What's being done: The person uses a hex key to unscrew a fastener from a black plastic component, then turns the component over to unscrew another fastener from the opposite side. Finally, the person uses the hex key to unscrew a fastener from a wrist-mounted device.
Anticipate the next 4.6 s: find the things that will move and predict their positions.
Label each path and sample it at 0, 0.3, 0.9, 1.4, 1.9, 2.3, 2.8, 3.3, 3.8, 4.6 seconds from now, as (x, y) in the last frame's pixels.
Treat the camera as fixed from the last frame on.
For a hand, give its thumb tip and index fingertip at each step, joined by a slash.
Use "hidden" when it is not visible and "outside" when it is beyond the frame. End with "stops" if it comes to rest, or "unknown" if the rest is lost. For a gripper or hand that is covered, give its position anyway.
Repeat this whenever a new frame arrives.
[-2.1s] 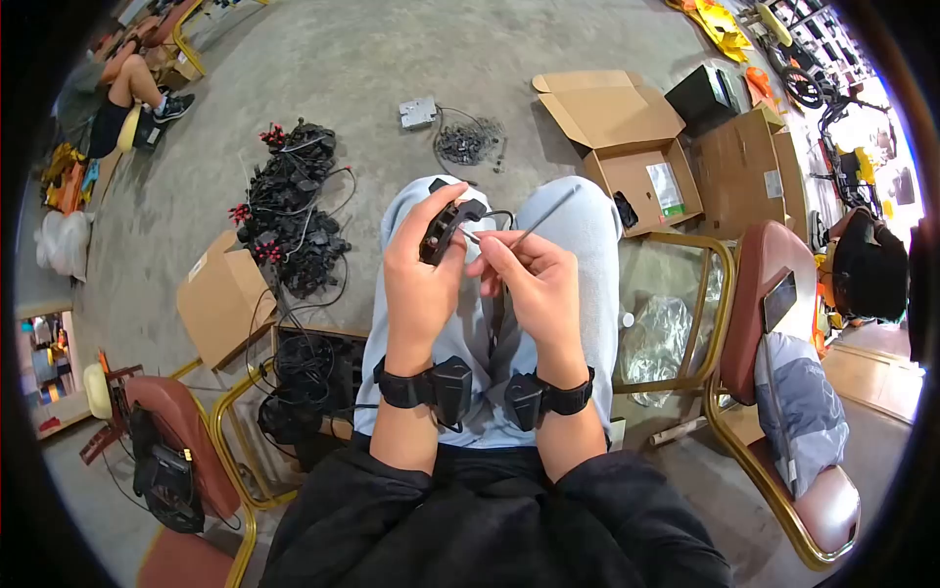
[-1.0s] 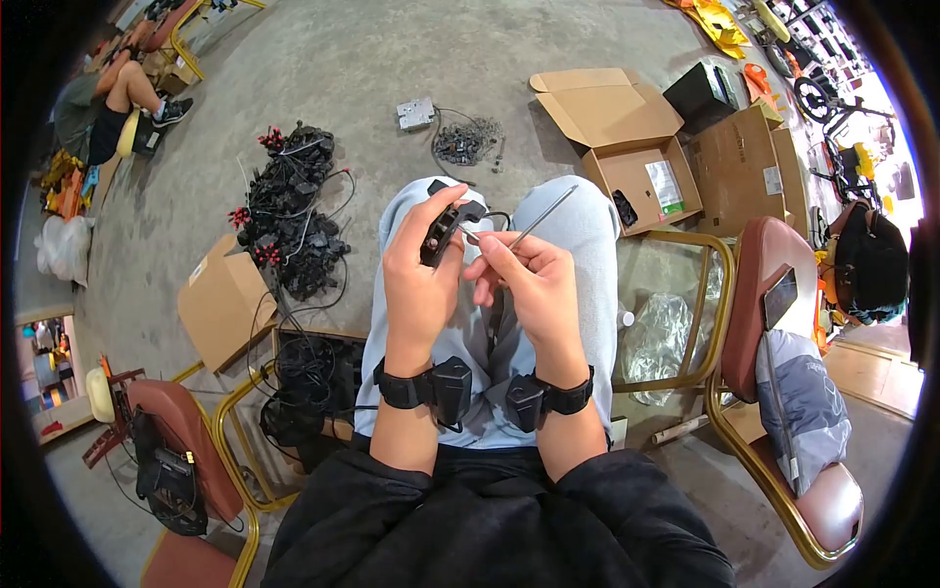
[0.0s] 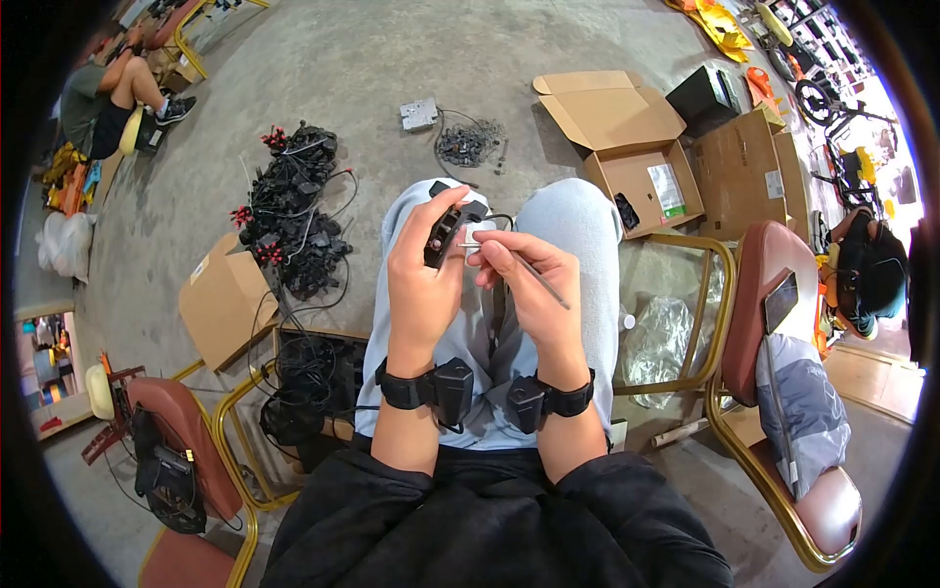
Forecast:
silver L-shaped hex key: (526, 266) (521, 231) (517, 251) (533, 242) (522, 246) (522, 242) (526, 246) (523, 241) (532, 246) (521, 255)
right hand: (488, 244)/(478, 232) (487, 243)/(469, 244) (475, 259)/(457, 273) (495, 250)/(474, 261) (484, 255)/(468, 270) (479, 251)/(463, 261) (482, 254)/(466, 266) (494, 248)/(473, 261) (493, 251)/(474, 267) (483, 250)/(469, 243)

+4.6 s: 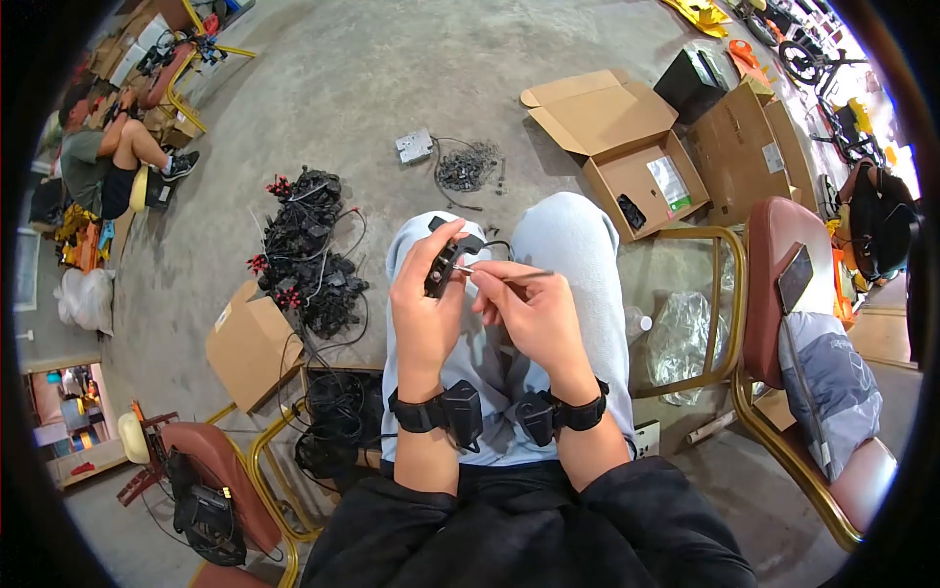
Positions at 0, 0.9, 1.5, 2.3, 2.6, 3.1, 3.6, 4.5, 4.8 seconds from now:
silver L-shaped hex key: (513, 278) (516, 265) (510, 261) (521, 261) (511, 262) (507, 269) (509, 260) stops
right hand: (474, 278)/(461, 273) (474, 275)/(464, 281) (478, 274)/(464, 294) (477, 271)/(461, 279) (479, 273)/(463, 292) (475, 273)/(460, 281) (474, 272)/(456, 287) (475, 263)/(456, 271) (473, 267)/(457, 283)

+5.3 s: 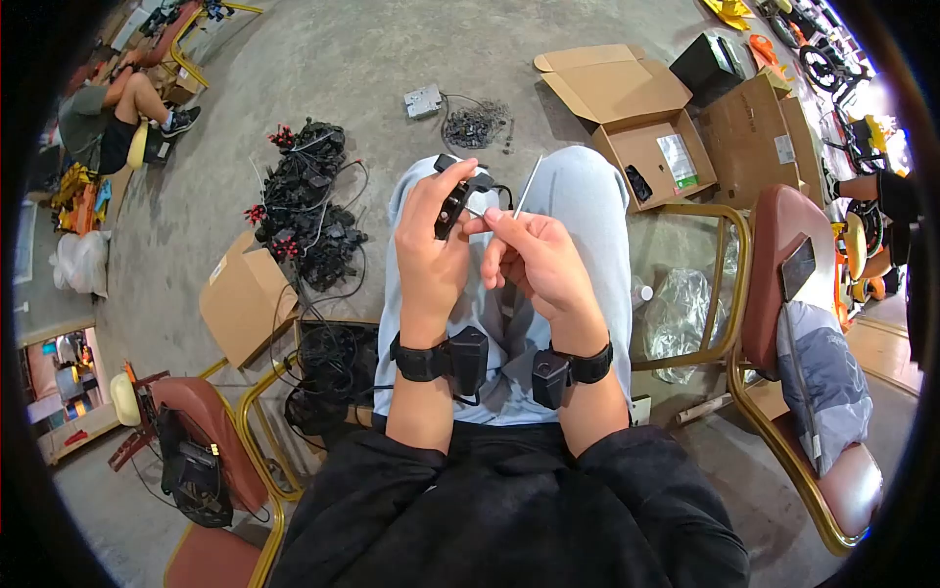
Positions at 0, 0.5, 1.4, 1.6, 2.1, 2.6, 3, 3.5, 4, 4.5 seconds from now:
silver L-shaped hex key: (520, 203) (518, 215) (521, 201) (525, 196) (534, 197) (537, 218) (528, 212) stops
left hand: (464, 215)/(468, 165) (466, 198)/(450, 160) (470, 208)/(469, 163) (472, 204)/(465, 163) (470, 205)/(459, 162) (469, 204)/(460, 165) (464, 213)/(467, 166) (480, 205)/(472, 168) (479, 205)/(474, 168) (473, 203)/(463, 163)
right hand: (491, 207)/(466, 231) (488, 211)/(468, 224) (497, 203)/(473, 231) (497, 203)/(469, 226) (495, 209)/(469, 223) (485, 217)/(466, 255) (491, 215)/(480, 258) (493, 212)/(479, 250) (492, 211)/(475, 245) (489, 211)/(483, 251)

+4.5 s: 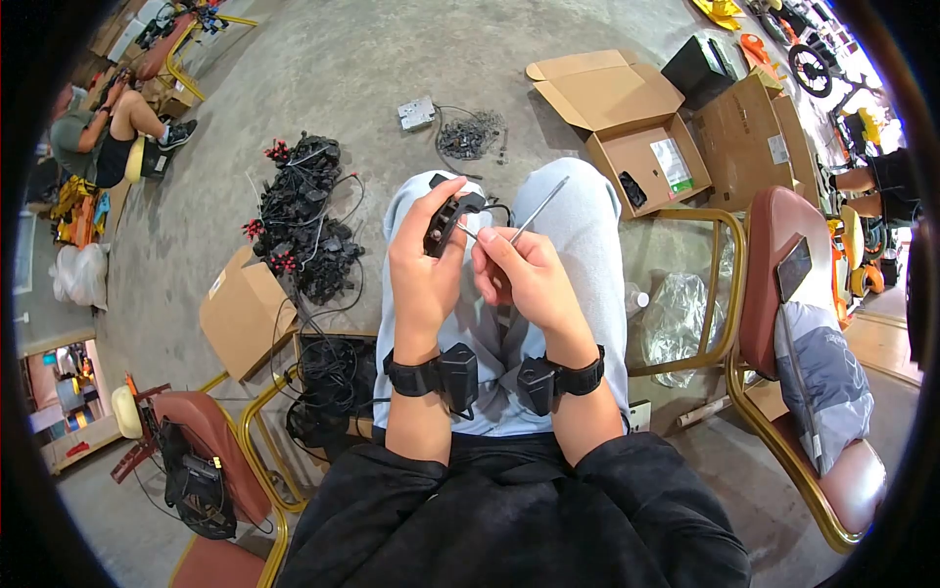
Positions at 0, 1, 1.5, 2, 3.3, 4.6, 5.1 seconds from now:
black plastic component with cable: (446, 222) (428, 216) (426, 218) (431, 216) (439, 221) (456, 221) (452, 221)
silver L-shaped hex key: (526, 225) (524, 270) hidden hidden (487, 278) (501, 281) (490, 274)
left hand: (464, 220)/(454, 181) (454, 214)/(429, 173) (451, 213)/(427, 175) (455, 211)/(434, 175) (463, 220)/(447, 183) (465, 230)/(467, 183) (463, 224)/(463, 183)
right hand: (480, 228)/(475, 267) (492, 233)/(472, 212) (501, 223)/(485, 189) (478, 243)/(499, 192) (496, 230)/(466, 269) (500, 231)/(476, 251) (492, 234)/(470, 237)

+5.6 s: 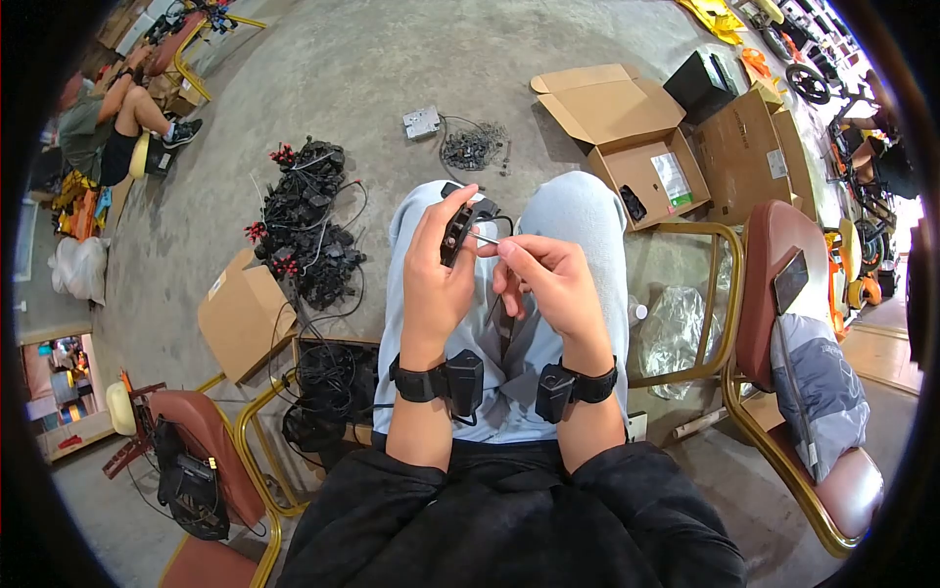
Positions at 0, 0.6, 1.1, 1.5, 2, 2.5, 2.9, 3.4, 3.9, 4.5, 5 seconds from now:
silver L-shaped hex key: (499, 290) (490, 240) (476, 251) (489, 294) (485, 244) (487, 240) (483, 245) (479, 251) (479, 241) (477, 243) (485, 248)
left hand: (471, 234)/(468, 192) (478, 241)/(477, 194) (461, 239)/(449, 198) (462, 243)/(455, 199) (472, 234)/(466, 192) (469, 237)/(463, 192) (466, 240)/(463, 193) (464, 233)/(453, 189) stops
right hand: (502, 245)/(481, 254) (502, 244)/(483, 252) (491, 253)/(470, 262) (486, 248)/(466, 258) (497, 251)/(490, 240) (495, 249)/(491, 232) (494, 253)/(486, 246) (492, 256)/(487, 244) (489, 251)/(479, 254) (487, 254)/(480, 249) (490, 258)/(486, 237)

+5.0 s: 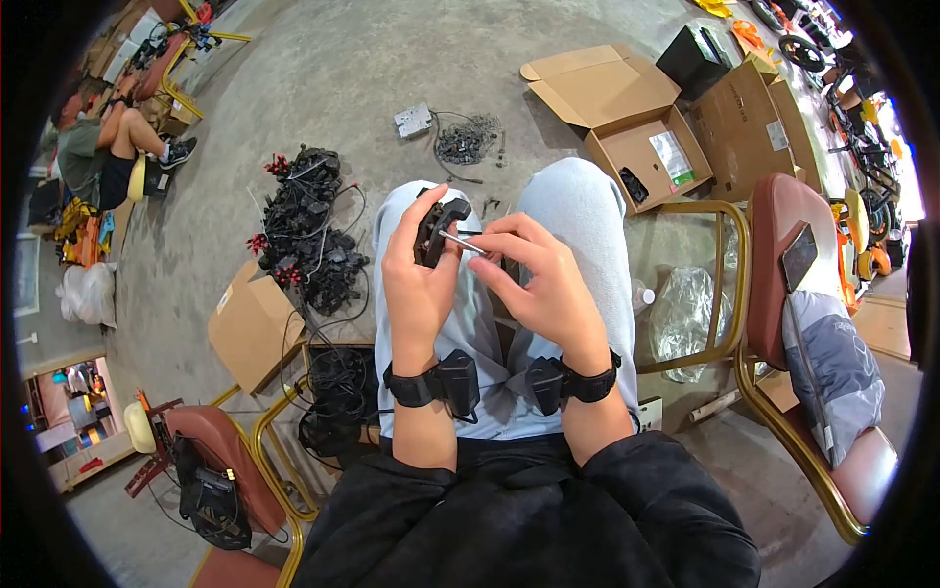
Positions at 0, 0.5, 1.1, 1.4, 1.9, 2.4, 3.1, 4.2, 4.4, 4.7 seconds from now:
silver L-shaped hex key: (472, 247) (469, 240) (481, 288) (469, 239) (467, 238) (475, 235) (476, 242) (463, 239) (473, 289) (470, 235)

